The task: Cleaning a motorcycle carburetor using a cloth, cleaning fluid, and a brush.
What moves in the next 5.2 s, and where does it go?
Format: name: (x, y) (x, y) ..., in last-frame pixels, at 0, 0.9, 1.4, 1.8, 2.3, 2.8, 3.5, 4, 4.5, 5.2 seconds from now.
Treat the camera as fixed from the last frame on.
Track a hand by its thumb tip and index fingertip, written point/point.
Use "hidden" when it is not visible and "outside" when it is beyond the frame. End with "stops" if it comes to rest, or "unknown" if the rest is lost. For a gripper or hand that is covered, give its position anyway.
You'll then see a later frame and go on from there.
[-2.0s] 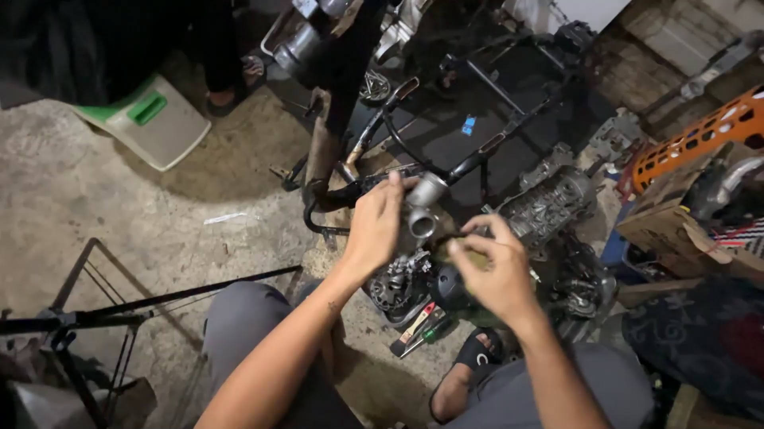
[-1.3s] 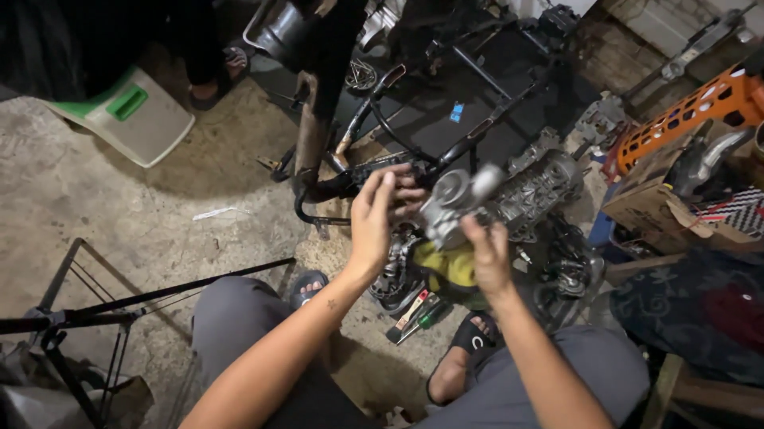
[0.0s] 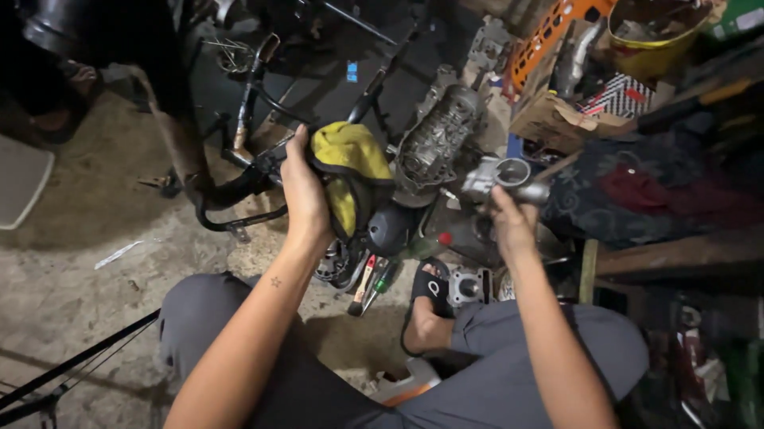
silver metal intake pipe housing: (504, 180) (460, 233) (460, 229) hidden hidden hidden hidden hidden hidden hidden
yellow and dark gray cloth: (346, 173) (323, 168) (243, 201) (203, 210) (312, 218) (383, 219) (381, 222) stops
silver carburetor body with notched bracket: hidden hidden hidden hidden hidden (316, 225) (316, 225) (311, 219) (312, 223) (317, 207)
small elongated silver engine part: hidden hidden hidden hidden hidden (298, 232) (297, 227) (294, 224) (302, 220) (299, 209)
left hand: (307, 120)/(335, 134) (265, 143)/(281, 176) (194, 175)/(220, 202) (233, 171)/(256, 192) (338, 225)/(330, 209) (302, 241)/(291, 232) (305, 239)/(286, 236) (301, 237)/(281, 233) (301, 240)/(281, 234) (291, 232)/(274, 228)
right hand: (494, 187)/(505, 175) (453, 229)/(469, 234) (458, 230)/(466, 236) (516, 180)/(518, 180) (361, 185)/(334, 187) (417, 204)/(404, 204) (377, 229)/(403, 221) (329, 226)/(346, 217) (331, 225)/(351, 221) (347, 206)/(357, 207)

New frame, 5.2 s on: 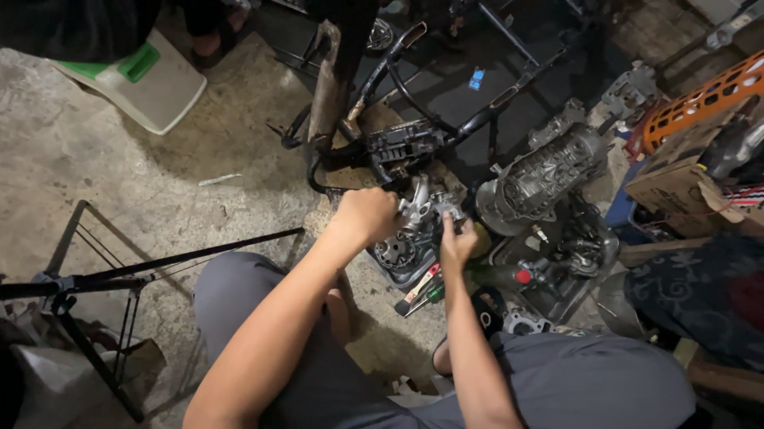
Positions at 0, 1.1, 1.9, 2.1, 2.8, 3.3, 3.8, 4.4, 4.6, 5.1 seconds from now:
silver carburetor body with notched bracket: (448, 211) (537, 195) (619, 185) (635, 178) (600, 183) (585, 227) (463, 188) (408, 160) (390, 166) (344, 180)
small elongated silver engine part: (417, 203) (442, 179) (425, 203) (418, 211) (426, 219) (419, 233) stops
plastic bottle of green fluid with red cap: (499, 275) (499, 275) (499, 275) (499, 275) (499, 275) (499, 275) (499, 275) (508, 275) (506, 275) (595, 237)
left hand: (402, 222)/(386, 212) (459, 207)/(439, 184) (436, 214)/(418, 210) (427, 222)/(414, 220) (436, 239)/(417, 224) (467, 177)/(461, 192) (436, 157)/(434, 159) (388, 136)/(409, 145) (373, 124)/(425, 123) (378, 135)/(429, 137)
right hand: (445, 212)/(453, 216) (512, 186)/(533, 196) (575, 182)/(562, 185) (575, 183)/(563, 185) (565, 183)/(553, 189) (504, 202)/(522, 188) (476, 188)/(477, 174) (505, 258)/(535, 285) (494, 269)/(525, 286) (597, 214)/(649, 258)

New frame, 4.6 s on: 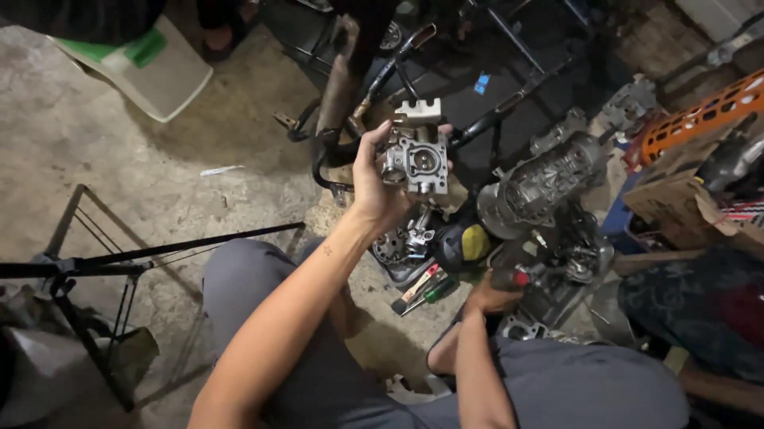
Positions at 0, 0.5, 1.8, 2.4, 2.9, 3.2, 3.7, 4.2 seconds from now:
silver carburetor body with notched bracket: (418, 154) (417, 170) (447, 205) (446, 205) (445, 205) (445, 211) (442, 201) (438, 197)
plastic bottle of green fluid with red cap: (505, 276) (598, 240) (542, 216) (553, 211) (561, 187) (565, 175) (575, 193) (595, 187)
left hand: (386, 119)/(437, 120) (392, 129)/(442, 133) (432, 167)/(438, 165) (434, 163)/(470, 174) (430, 166)/(471, 179) (431, 174)/(441, 178) (423, 164)/(455, 170) (417, 163)/(456, 166)
right hand: (492, 271)/(523, 288) (599, 218)/(648, 264) (506, 265)/(516, 198) (518, 265)/(524, 198) (513, 248)/(526, 184) (503, 247)/(526, 180) (511, 265)/(521, 203) (526, 269)/(534, 202)

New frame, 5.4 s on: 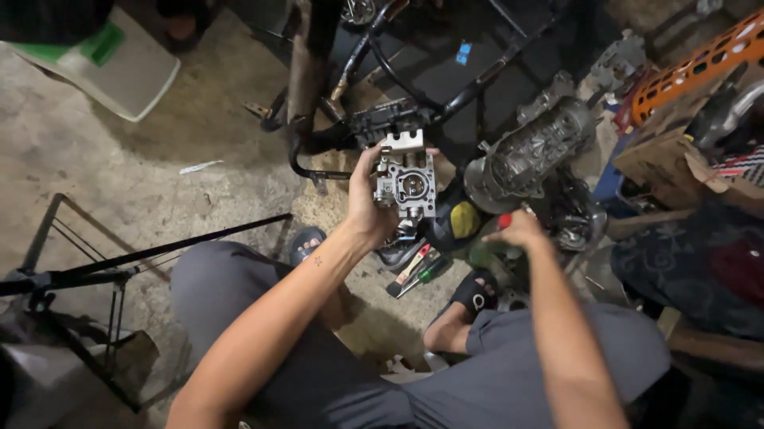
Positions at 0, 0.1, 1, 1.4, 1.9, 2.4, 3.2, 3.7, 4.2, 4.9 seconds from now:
silver carburetor body with notched bracket: (407, 179) (402, 177) (389, 167) (383, 170) (380, 163) (387, 164) (413, 175) stops
plastic bottle of green fluid with red cap: (493, 242) (484, 248) (484, 265) (484, 265) (484, 265) (484, 265) hidden hidden hidden hidden
paintbrush with red-tipped wooden handle: (408, 269) (408, 269) (408, 269) (396, 281) (411, 281) (471, 142) (576, 119) (549, 111) (516, 131) (533, 128)
left hand: (385, 142)/(406, 145) (377, 140)/(402, 139) (362, 130)/(401, 125) (353, 132)/(413, 133) (347, 125)/(409, 125) (357, 130)/(396, 122) (383, 139)/(401, 151) (381, 143)/(396, 151) (390, 144)/(403, 150) (389, 146)/(406, 152)
right hand: (483, 243)/(504, 232) (478, 247)/(495, 238) (405, 261)/(415, 259) (395, 268)/(410, 264) (407, 276)/(408, 276) (475, 168)/(488, 171) (451, 168)/(470, 164) (469, 164)/(483, 159) (438, 188)/(453, 181) (448, 194)/(461, 186)

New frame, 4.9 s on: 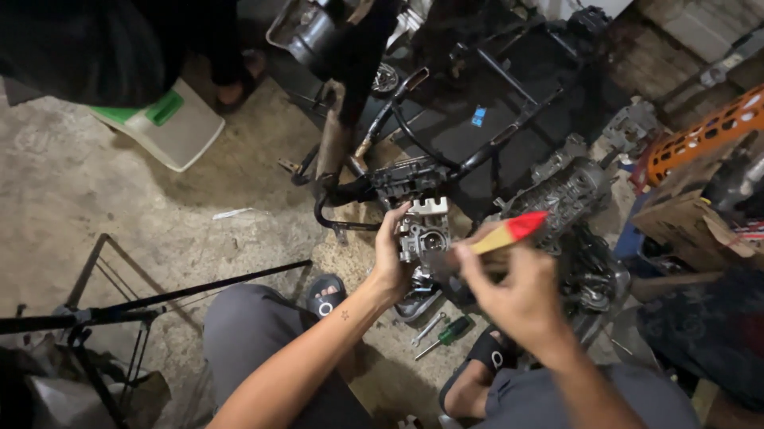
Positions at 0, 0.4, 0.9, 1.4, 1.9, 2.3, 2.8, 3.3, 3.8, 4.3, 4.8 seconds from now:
silver carburetor body with notched bracket: (426, 237) (423, 233) (424, 234) (419, 228) (425, 241) (427, 239) (425, 234) (421, 232) (430, 243) (441, 248) (434, 246)
paintbrush with red-tipped wooden handle: (489, 242) (514, 234) (481, 255) (528, 244) (492, 248) (516, 244) (503, 247) (532, 249) (485, 263) (507, 259) (492, 262)
left hand: (404, 206)/(421, 211) (393, 206)/(411, 202) (400, 201)/(430, 199) (393, 198)/(422, 194) (402, 206)/(423, 207) (405, 207)/(423, 210) (402, 204)/(420, 205) (399, 199)/(417, 199) (404, 207)/(425, 219) (419, 212)/(438, 220) (413, 206)/(430, 219)
right hand: (456, 255)/(468, 248) (477, 242)/(489, 235) (449, 260)/(463, 256) (480, 241)/(497, 238) (457, 250)/(470, 244) (467, 240)/(477, 238) (463, 246)/(474, 244) (476, 239)/(488, 239) (442, 263)/(450, 261) (465, 251)/(479, 246) (451, 263)/(462, 258)

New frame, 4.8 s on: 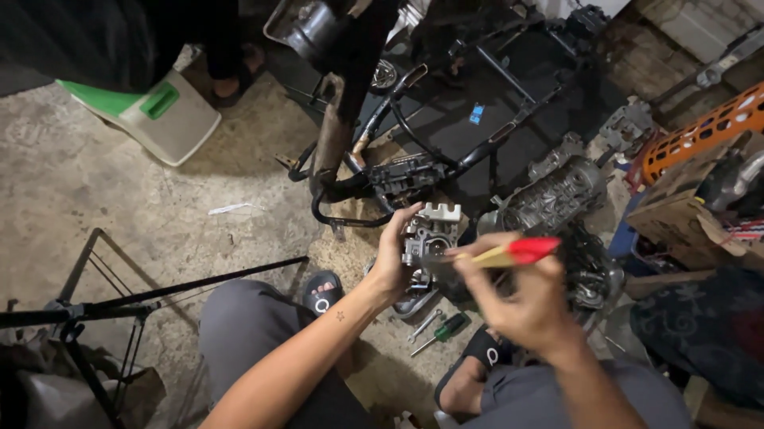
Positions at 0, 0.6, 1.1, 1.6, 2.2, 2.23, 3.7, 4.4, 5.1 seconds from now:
paintbrush with red-tipped wooden handle: (492, 257) (486, 252) (503, 264) (474, 266) (451, 276) (445, 271) (523, 225) (501, 238) (494, 260)
right hand: (451, 259)/(462, 254) (455, 252)/(468, 249) (453, 252)/(468, 251) (463, 252)/(447, 248) (442, 281)/(429, 265) (446, 271)/(435, 258) (488, 221)/(493, 222) (461, 238)/(467, 238) (450, 265)/(454, 262)

